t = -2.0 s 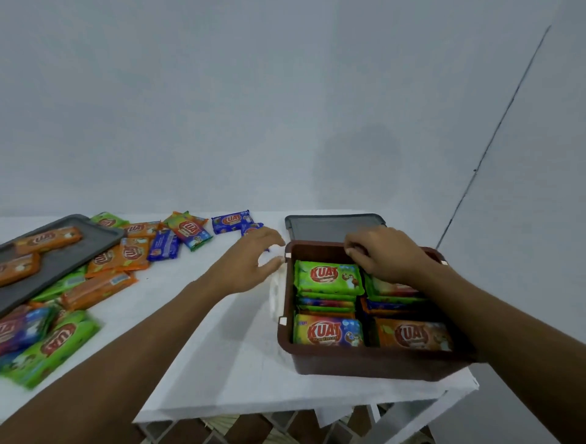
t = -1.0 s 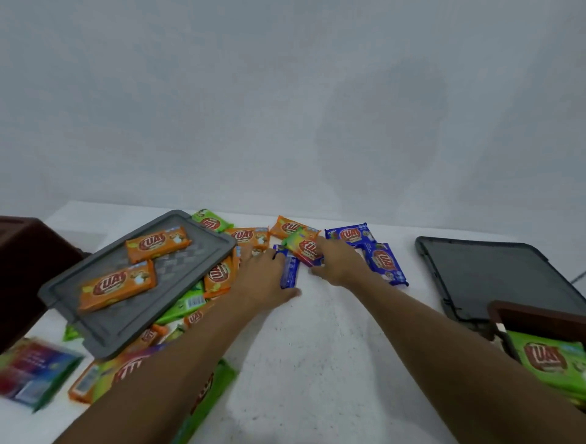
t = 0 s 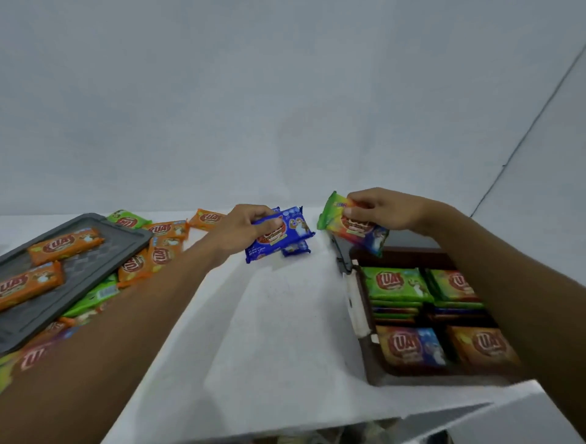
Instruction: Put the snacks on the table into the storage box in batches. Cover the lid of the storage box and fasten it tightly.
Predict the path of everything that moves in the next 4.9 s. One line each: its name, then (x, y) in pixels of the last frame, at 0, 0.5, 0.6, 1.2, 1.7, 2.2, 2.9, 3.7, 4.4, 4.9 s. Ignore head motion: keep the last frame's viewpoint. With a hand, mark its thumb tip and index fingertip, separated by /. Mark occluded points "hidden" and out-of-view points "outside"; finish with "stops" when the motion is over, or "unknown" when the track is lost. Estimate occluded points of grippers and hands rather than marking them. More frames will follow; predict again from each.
blue snack packet: (278, 233) (518, 370) (495, 380) (499, 392) stops
rainbow snack packet: (353, 223) (581, 359) (563, 366) (549, 370) stops
gray box lid: (342, 251) (342, 251) (342, 251) (342, 251) (342, 251) (342, 251) (342, 251) (383, 236) (419, 217) (436, 287)
left hand: (281, 218)/(281, 224) (440, 309)/(431, 302) (430, 325)/(415, 318) (425, 301)/(418, 290) (413, 301)/(405, 270) (401, 315)/(388, 271) (398, 251)/(373, 242) (344, 213)/(334, 214) (335, 212)/(341, 195) (365, 289)/(359, 253)
right hand: (343, 211)/(356, 222) (497, 314)/(495, 311) (495, 325)/(485, 323) (494, 307)/(480, 292) (480, 300)/(475, 283) (472, 296)/(468, 286) (456, 266)/(452, 266) (415, 220)/(421, 212) (487, 219)/(480, 215) (500, 284)/(484, 253)

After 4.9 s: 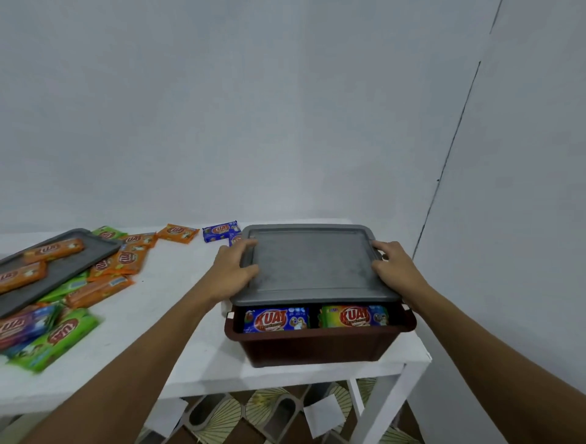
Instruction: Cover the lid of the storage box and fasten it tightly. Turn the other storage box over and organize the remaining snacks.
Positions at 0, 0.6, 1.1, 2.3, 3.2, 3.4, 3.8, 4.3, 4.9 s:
gray box lid: (313, 263) (319, 286) (318, 285) (307, 260) (303, 256) (310, 251) stops
brown storage box: (319, 328) (319, 328) (319, 339) (309, 308) (305, 305) (307, 290) stops
blue snack packet: (235, 238) (235, 238) (235, 238) (235, 238) (235, 238) (235, 238) (235, 238) (235, 238) (190, 265)
rainbow snack packet: (26, 326) (26, 326) (26, 326) (26, 326) (26, 326) (26, 326) (26, 326) (26, 326) (70, 311)
orange snack packet: (99, 290) (99, 290) (99, 290) (99, 290) (99, 290) (99, 290) (99, 290) (99, 290) (147, 280)
left hand: (258, 267)/(259, 241) (267, 273)/(245, 240) (265, 274)/(237, 261) (243, 244)/(236, 239) (260, 251)/(239, 236) (263, 257)/(243, 237) (183, 284)/(184, 265) (93, 298)/(105, 276) (131, 294)/(144, 273)
right hand: (372, 262)/(368, 241) (378, 269)/(375, 265) (379, 271)/(400, 254) (364, 246)/(365, 242) (351, 252)/(352, 260) (327, 255)/(331, 260) (237, 262)/(246, 244) (178, 264)/(200, 243) (180, 277)/(186, 265)

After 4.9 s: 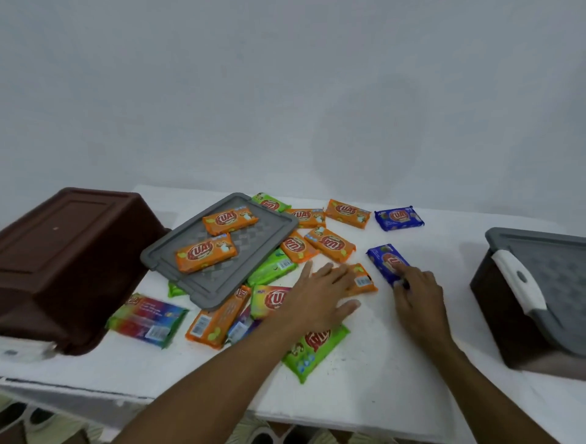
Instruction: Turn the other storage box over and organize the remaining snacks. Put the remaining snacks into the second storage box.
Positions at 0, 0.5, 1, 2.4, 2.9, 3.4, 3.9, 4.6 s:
brown storage box: (73, 265) (73, 265) (73, 265) (58, 265) (5, 242) (59, 280) (79, 318) (55, 318)
gray box lid: (220, 247) (220, 247) (220, 247) (231, 246) (230, 233) stops
orange snack packet: (205, 252) (205, 252) (205, 252) (205, 252) (205, 252) hidden hidden (220, 244)
blue snack packet: (389, 263) (380, 272) (384, 277) stops
rainbow snack packet: (275, 301) (287, 293) (288, 286) stops
rainbow snack packet: (147, 319) (147, 319) (149, 321) (223, 336) stops
orange snack packet: (218, 317) (218, 317) (225, 315) (297, 335) stops
orange snack packet: (357, 279) (343, 279) stops
left hand: (357, 300)/(354, 270) (286, 302)/(285, 280) (224, 338)/(185, 307) (22, 300)/(20, 240) outside outside (30, 247)/(37, 226) (137, 211)/(153, 203)
right hand: (397, 283)/(398, 267) (373, 297)/(381, 269) (317, 339)/(327, 297) (136, 289)/(148, 256) (49, 238)/(78, 202) (146, 213)/(154, 209) (174, 254)/(182, 252) (238, 259)/(226, 239)

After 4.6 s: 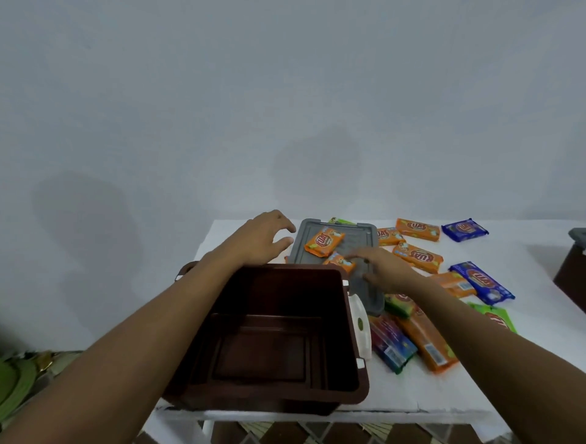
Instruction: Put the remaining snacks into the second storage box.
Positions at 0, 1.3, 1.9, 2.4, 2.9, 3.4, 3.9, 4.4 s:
orange snack packet: (324, 242) (287, 217) (234, 325) (244, 324) stops
orange snack packet: (340, 263) (343, 225) (298, 325) stops
green snack packet: (495, 318) (495, 318) (495, 318) (495, 318) (495, 318) (495, 318) (529, 333) (523, 327)
rainbow snack packet: (400, 303) (400, 303) (400, 303) (400, 303) (400, 303) (400, 303) (410, 294) (411, 294)
rainbow snack packet: (454, 332) (454, 332) (454, 332) (454, 332) (454, 332) (454, 332) (454, 332) (500, 332)
left hand: (291, 237)/(295, 230) (305, 224)/(291, 211) (241, 313)/(251, 307) (241, 327)/(253, 305) (259, 313)/(258, 297) (406, 287)/(403, 277) (471, 352)/(444, 324) (435, 310)/(421, 286)
right hand: (363, 274)/(346, 258) (347, 228)/(342, 214) (305, 316)/(295, 305) (297, 314)/(299, 303) (304, 303)/(308, 297) (497, 356)/(484, 322) (513, 353)/(514, 319) (462, 344)/(473, 320)

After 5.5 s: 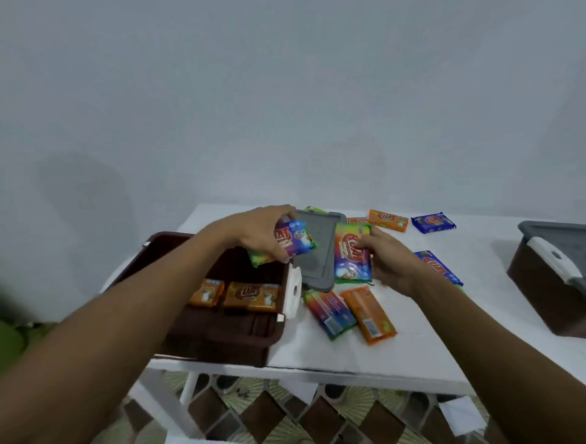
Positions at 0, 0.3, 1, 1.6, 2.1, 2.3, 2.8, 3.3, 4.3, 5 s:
orange snack packet: (205, 293) (205, 293) (205, 293) (194, 293) stops
orange snack packet: (252, 296) (252, 296) (252, 296) (239, 295) (245, 295) stops
green snack packet: (458, 310) (458, 310) (458, 310) (458, 310) (458, 310) (458, 310) (452, 305) (453, 305) (451, 297) (319, 248)
rainbow snack packet: (284, 242) (203, 269) (175, 323) stops
rainbow snack packet: (353, 253) (265, 250) (232, 329) stops
rainbow snack packet: (330, 312) (330, 312) (330, 312) (330, 312) (330, 312) (330, 312) (333, 318) (370, 302) (371, 276) (243, 245)
orange snack packet: (368, 313) (368, 313) (368, 313) (368, 313) (368, 313) (368, 313) (368, 313) (407, 326) stops
left hand: (290, 262)/(295, 223) (214, 261)/(215, 258) (183, 314)/(194, 316) (187, 298)/(197, 289) (224, 263)/(215, 263) (265, 247)/(258, 247) (360, 319)/(351, 294) (419, 351)/(400, 305) (384, 257)/(381, 257) (241, 240)/(253, 231)
right hand: (351, 244)/(349, 238) (261, 242)/(262, 235) (233, 317)/(223, 315) (244, 303)/(244, 288) (253, 281)/(249, 278) (297, 272)/(288, 269) (437, 336)/(442, 297) (445, 318)/(463, 293) (442, 313)/(452, 287) (316, 243)/(318, 228)

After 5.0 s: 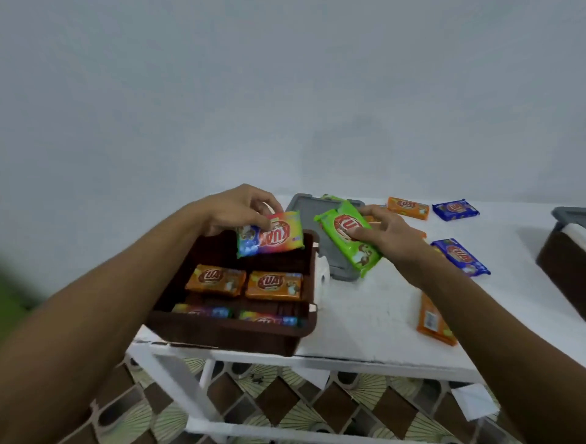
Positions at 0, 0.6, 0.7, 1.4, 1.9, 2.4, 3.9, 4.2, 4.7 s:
blue snack packet: (461, 257) (461, 257) (461, 257) (461, 257) (461, 257) (461, 257) (475, 295) (418, 270) (281, 248)
green snack packet: (349, 236) (260, 276) (259, 277) (260, 280) (272, 280) stops
rainbow snack packet: (270, 234) (217, 274) (217, 274) (224, 276) (216, 278) (216, 278) (216, 278) hidden hidden
orange snack packet: (438, 320) (438, 320) (438, 320) (438, 320) (438, 320) (435, 312) (409, 288) (370, 246) (206, 289)
left hand: (268, 229)/(280, 220) (211, 257)/(224, 254) (211, 252)/(220, 249) (212, 284)/(220, 262) (262, 264)/(265, 250) (409, 294)/(404, 270) (418, 287)/(417, 273) (391, 234)/(381, 241) (225, 282)/(225, 285)
right hand: (347, 231)/(348, 216) (265, 262)/(258, 253) (263, 260)/(259, 252) (264, 279)/(269, 269) (299, 270)/(301, 270) (451, 308)/(443, 292) (478, 291)/(486, 280) (420, 261)/(420, 248) (270, 237)/(267, 224)

